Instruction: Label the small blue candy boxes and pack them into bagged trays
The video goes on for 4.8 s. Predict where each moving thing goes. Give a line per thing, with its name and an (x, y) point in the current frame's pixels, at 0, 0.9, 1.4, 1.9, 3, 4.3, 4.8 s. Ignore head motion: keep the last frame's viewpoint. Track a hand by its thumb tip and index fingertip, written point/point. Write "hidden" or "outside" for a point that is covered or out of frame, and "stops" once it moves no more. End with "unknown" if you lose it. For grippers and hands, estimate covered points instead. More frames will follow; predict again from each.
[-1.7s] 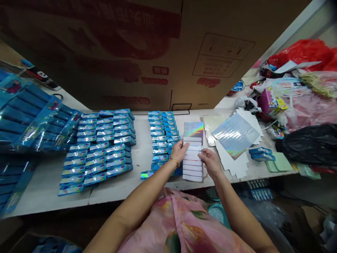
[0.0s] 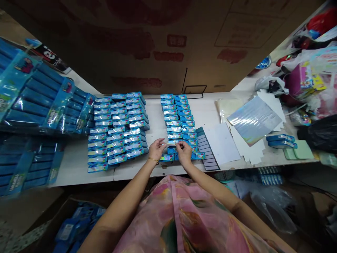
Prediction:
row of small blue candy boxes: (171, 117) (171, 117) (171, 117) (171, 117) (169, 113) (152, 111) (152, 111)
left hand: (167, 145)/(165, 139) (165, 150)/(167, 145) (170, 155)/(166, 145) (169, 151)/(166, 142) (181, 124)/(179, 115) (202, 141)/(202, 137) (200, 158)/(204, 155)
right hand: (177, 143)/(177, 145) (179, 153)/(176, 148) (188, 149)/(183, 145) (184, 153)/(178, 147) (188, 150)/(185, 143) (213, 148)/(210, 150) (209, 155)/(206, 154)

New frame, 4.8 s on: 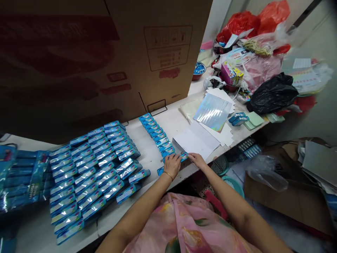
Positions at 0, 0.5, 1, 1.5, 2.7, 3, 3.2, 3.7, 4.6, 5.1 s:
narrow, partly used sticker sheet: (180, 148) (195, 149) (204, 151) hidden (192, 146) (192, 146) (192, 146) (192, 146) (192, 146) (193, 149)
small blue candy box: (162, 170) (164, 170) (164, 170) (164, 170) (165, 168) (163, 170) (163, 170) (163, 170) (166, 168) (151, 182)
left hand: (181, 163)/(184, 158) (189, 145)/(185, 142) (204, 132)/(202, 137) unknown
right hand: (188, 156)/(186, 156) (201, 153)/(196, 152) (204, 131)/(198, 130) (206, 132)/(204, 133) (170, 170)/(172, 171) (168, 173)/(171, 173) (167, 170)/(169, 171) (165, 167)/(166, 168) (176, 167)/(167, 166) (194, 144)/(189, 143)

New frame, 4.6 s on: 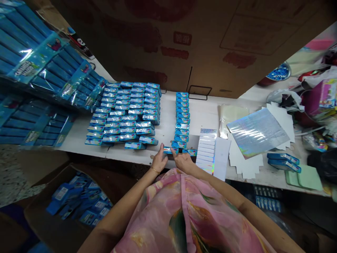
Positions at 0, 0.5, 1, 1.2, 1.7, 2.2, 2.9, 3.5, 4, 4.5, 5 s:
narrow, partly used sticker sheet: (206, 151) (206, 154) (205, 153) (194, 153) (195, 153) (206, 153) (206, 152) (196, 143) stops
small blue candy box: (170, 150) (153, 152) (146, 150) stops
small blue candy box: (190, 152) (190, 152) (190, 152) (182, 153) (184, 154) (179, 152) stops
left hand: (168, 157)/(165, 144) (150, 155)/(153, 148) (185, 156)/(188, 149) (178, 156)/(181, 150) (189, 155)/(190, 150) (212, 137)/(211, 137) (213, 135)/(213, 133) (185, 140)/(187, 138) (172, 153)/(168, 146) (173, 151)/(169, 145) (171, 160)/(175, 151)
right hand: (179, 157)/(172, 150) (210, 150)/(205, 146) (203, 152)/(203, 144) (208, 146)/(214, 139) (199, 145)/(199, 145) (223, 146)/(222, 137) (232, 145)/(224, 142) (200, 141)/(199, 143) (180, 150)/(180, 152) (182, 151)/(181, 152) (186, 158)/(182, 151)

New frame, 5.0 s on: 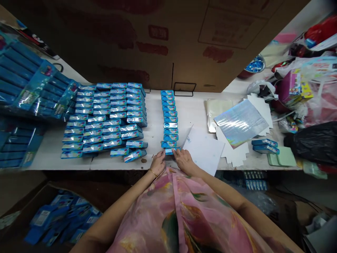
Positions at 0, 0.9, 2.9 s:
narrow, partly used sticker sheet: (186, 138) (210, 167) hidden
white backing sheet: (203, 150) (234, 180) hidden
stack of holographic sheets: (241, 123) (241, 123) (248, 126)
left hand: (163, 161)/(167, 151) (185, 152)/(184, 139) unknown
right hand: (178, 156)/(173, 150) (201, 170)/(197, 169) (244, 143)/(247, 143)

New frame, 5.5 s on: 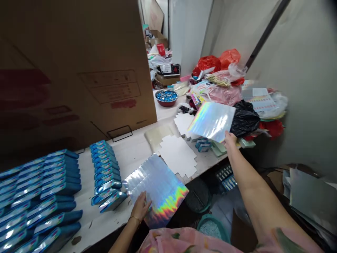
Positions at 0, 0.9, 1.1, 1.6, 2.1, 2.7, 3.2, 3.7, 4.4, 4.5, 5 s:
full holographic sticker sheet: (156, 190) (156, 196) (155, 199) (146, 198) (135, 199) (113, 221) (141, 188) (148, 185) (133, 184) stops
left hand: (150, 200)/(148, 191) (140, 173)/(139, 175) (141, 174)/(142, 175) (118, 196)/(121, 193) (100, 210)/(108, 200) (76, 236)/(84, 230) (112, 196)/(115, 196) (118, 185)/(121, 187) (91, 186)/(99, 185) (85, 196)/(97, 192) (69, 208)/(81, 206)

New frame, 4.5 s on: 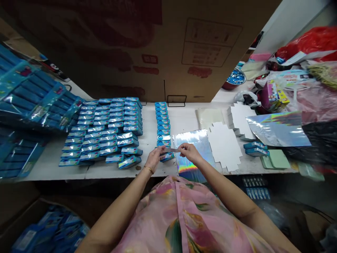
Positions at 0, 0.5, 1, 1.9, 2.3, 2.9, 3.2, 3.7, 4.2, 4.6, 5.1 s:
left hand: (162, 145)/(165, 145) (150, 148)/(154, 149) (151, 149)/(147, 146) (151, 154)/(153, 149) (171, 143)/(171, 137) (179, 134)/(180, 137) (173, 132)/(173, 131) (164, 141)/(162, 138) (154, 142)/(151, 139) (155, 144)/(155, 140) (149, 147)/(151, 144)
right hand: (178, 149)/(179, 151) (165, 151)/(167, 152) (162, 149)/(162, 151) (179, 138)/(177, 132) (182, 135)/(181, 136) (186, 140)/(181, 139) (188, 137)/(186, 138) (172, 140)/(172, 141) (165, 142)/(164, 144) (166, 143)/(166, 141) (180, 135)/(178, 130)

